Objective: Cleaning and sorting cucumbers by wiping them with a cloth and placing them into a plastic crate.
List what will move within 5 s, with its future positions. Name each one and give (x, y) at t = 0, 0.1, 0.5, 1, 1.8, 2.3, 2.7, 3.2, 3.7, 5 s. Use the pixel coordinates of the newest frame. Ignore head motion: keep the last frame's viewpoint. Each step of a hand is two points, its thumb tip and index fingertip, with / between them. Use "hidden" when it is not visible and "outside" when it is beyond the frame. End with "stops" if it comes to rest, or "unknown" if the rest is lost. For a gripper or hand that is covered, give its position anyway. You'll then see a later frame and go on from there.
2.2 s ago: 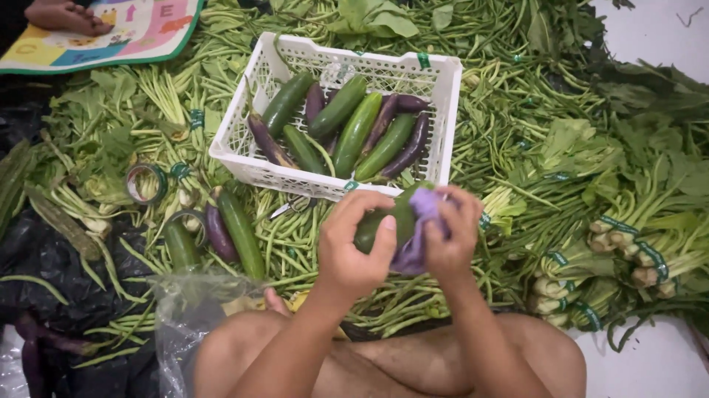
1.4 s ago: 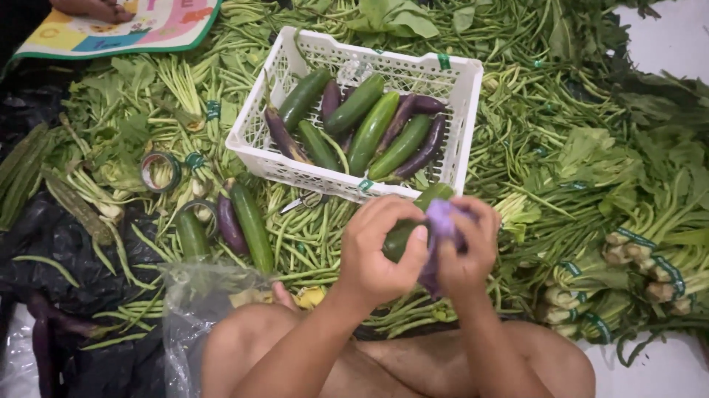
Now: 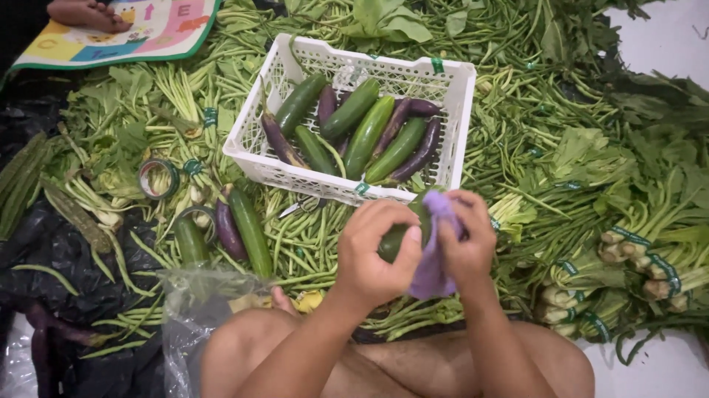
green cucumber: (409, 227) (410, 221) (401, 221) (401, 218) (405, 220) (406, 220) (405, 220) (403, 221) (409, 223) (409, 247)
purple cloth: (434, 249) (434, 251) (420, 254) (422, 244) (427, 238) (429, 240) (430, 238) (431, 244) (424, 255) (445, 204)
left hand: (416, 225)/(420, 227) (408, 219)/(414, 223) (393, 210)/(400, 215) (395, 212)/(401, 216) (401, 215)/(405, 222) (402, 217)/(407, 224) (405, 218)/(407, 225) (405, 221)/(410, 226) (397, 217)/(404, 224) (426, 240)/(423, 247)
right hand: (440, 219)/(440, 209) (447, 212)/(448, 199) (436, 220)/(438, 205) (427, 224)/(429, 211) (431, 226)/(433, 214) (432, 222)/(434, 213) (429, 228)/(431, 218) (437, 220)/(438, 210) stops

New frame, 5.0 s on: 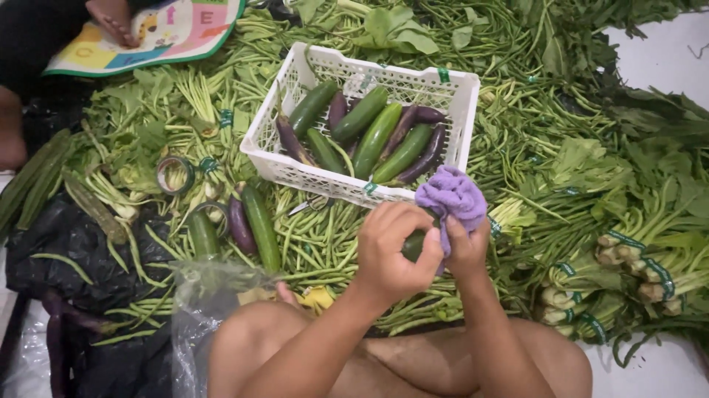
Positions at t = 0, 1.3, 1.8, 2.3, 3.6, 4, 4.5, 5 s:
green cucumber: (420, 234) (432, 219) (437, 223) (437, 227) (438, 255) (438, 255) (432, 252) (419, 243)
purple cloth: (451, 202) (458, 187) (451, 192) (445, 199) stops
left hand: (436, 227)/(433, 235) (444, 232)/(438, 240) (454, 241)/(446, 246) (452, 243)/(445, 249) (458, 246)/(467, 233) (458, 255)/(460, 247) (451, 250)/(452, 244) (438, 231)/(443, 236)
right hand: (444, 214)/(443, 196) (450, 196)/(456, 180) (465, 197)/(450, 189) (452, 202)/(442, 198) (458, 218)/(447, 199) (457, 232)/(450, 208) (450, 228)/(448, 207) (444, 226)/(442, 212)

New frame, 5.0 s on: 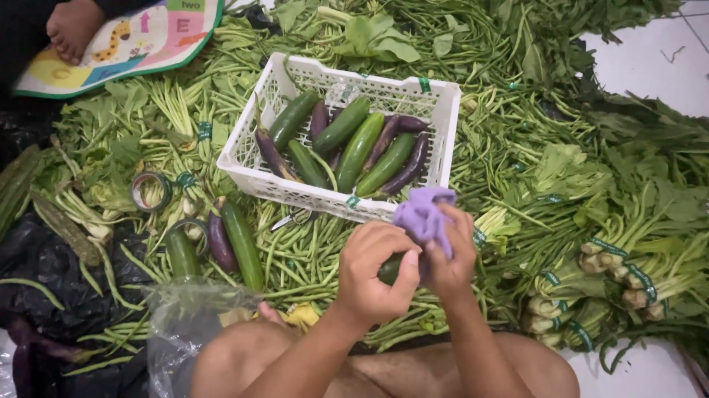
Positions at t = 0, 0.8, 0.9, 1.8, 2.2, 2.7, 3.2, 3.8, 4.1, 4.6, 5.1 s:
green cucumber: (395, 263) (399, 268) (398, 267) (397, 264) (386, 259) (401, 272) (409, 272) (402, 239) (400, 239) (409, 243) (387, 261)
purple cloth: (424, 216) (429, 224) (430, 222) (430, 226) (425, 229) (428, 228) (431, 219) (435, 221) (433, 224) (437, 214) (420, 229)
left hand: (414, 251)/(419, 255) (418, 264)/(419, 259) (415, 261)/(417, 259) (414, 260)/(417, 256) (402, 244)/(409, 251) (419, 270)/(422, 264) (426, 275)/(427, 269) (395, 239)/(405, 250) (390, 230)/(402, 242) (424, 254)/(427, 258) (387, 272)/(379, 241)
right hand: (426, 240)/(423, 225) (431, 242)/(427, 224) (439, 234)/(431, 220) (433, 240)/(430, 228) (424, 247)/(423, 239) (432, 246)/(430, 229) (438, 234)/(433, 218) (436, 230)/(433, 219) (440, 226)/(434, 214) (440, 227)/(435, 218) (422, 237)/(423, 217)

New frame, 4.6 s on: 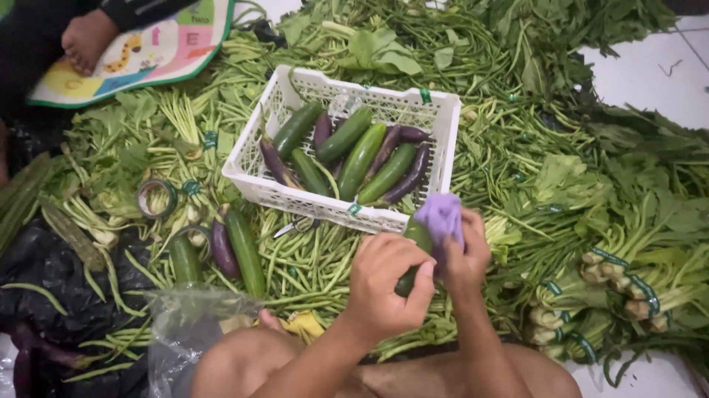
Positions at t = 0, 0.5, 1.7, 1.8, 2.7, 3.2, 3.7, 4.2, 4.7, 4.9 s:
green cucumber: (414, 250) (392, 268) outside outside outside outside outside outside outside outside
purple cloth: (441, 223) (423, 238) outside outside outside outside outside outside outside outside
left hand: (429, 260)/(432, 264) (392, 278)/(384, 248) outside outside outside outside outside outside outside outside
right hand: (444, 235)/(438, 227) (425, 245)/(426, 225) outside outside outside/(385, 365) outside outside/(409, 376) outside outside outside

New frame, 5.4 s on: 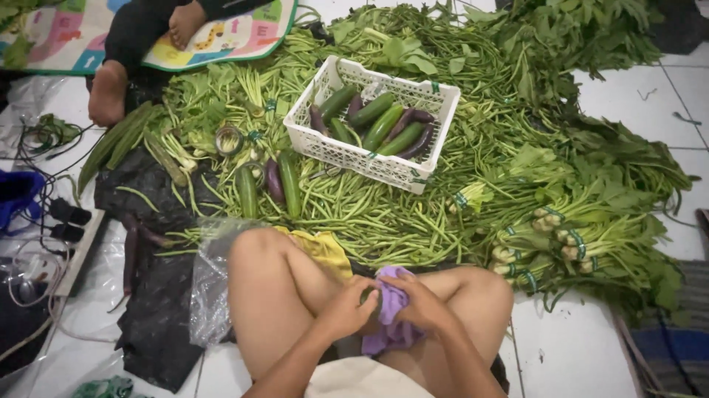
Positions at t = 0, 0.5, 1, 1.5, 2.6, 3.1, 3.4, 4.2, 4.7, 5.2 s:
green cucumber: (369, 296) (363, 294) (356, 299) (365, 297) (358, 267) (351, 263) (347, 262) (356, 257) stops
purple cloth: (391, 310) (392, 290) (381, 298) (389, 310) (411, 295) (350, 250) (361, 248) (375, 258) stops
left hand: (374, 295)/(377, 288) (371, 298)/(370, 284) (364, 301)/(363, 288) (377, 295)/(371, 284) (339, 255)/(347, 251) (350, 238)/(353, 237) (350, 243)/(352, 241) (349, 241)/(349, 245) stops
right hand: (396, 316)/(381, 279) (399, 279)/(405, 250) (369, 331)/(377, 274) (378, 312)/(387, 262) (416, 287)/(415, 266) (351, 255)/(369, 233) (369, 257)/(373, 236) (383, 261)/(373, 246) stops

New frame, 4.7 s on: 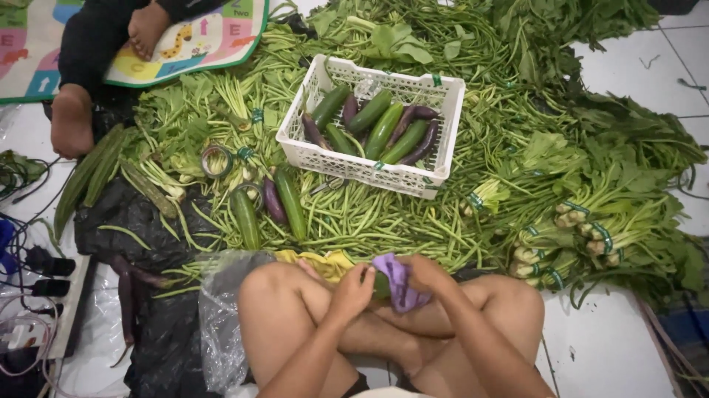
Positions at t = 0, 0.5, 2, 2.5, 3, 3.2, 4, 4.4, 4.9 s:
green cucumber: (381, 283) (380, 284) (391, 311) (376, 304) (378, 308) (378, 310) (380, 317) (387, 305) (388, 298)
purple cloth: (398, 280) (397, 280) (392, 269) (388, 275) (390, 281) (366, 289) (397, 296) (401, 288) (401, 279)
left hand: (372, 269)/(374, 273) (373, 271)/(374, 274) (423, 350)/(448, 306) unknown
right hand: (407, 281)/(391, 262) (409, 282)/(395, 263) (399, 291)/(388, 269) (399, 283)/(389, 261) (402, 292)/(391, 265) (378, 306)/(363, 298) (397, 281)/(387, 277) (397, 273)/(396, 266) (390, 275)/(394, 260)

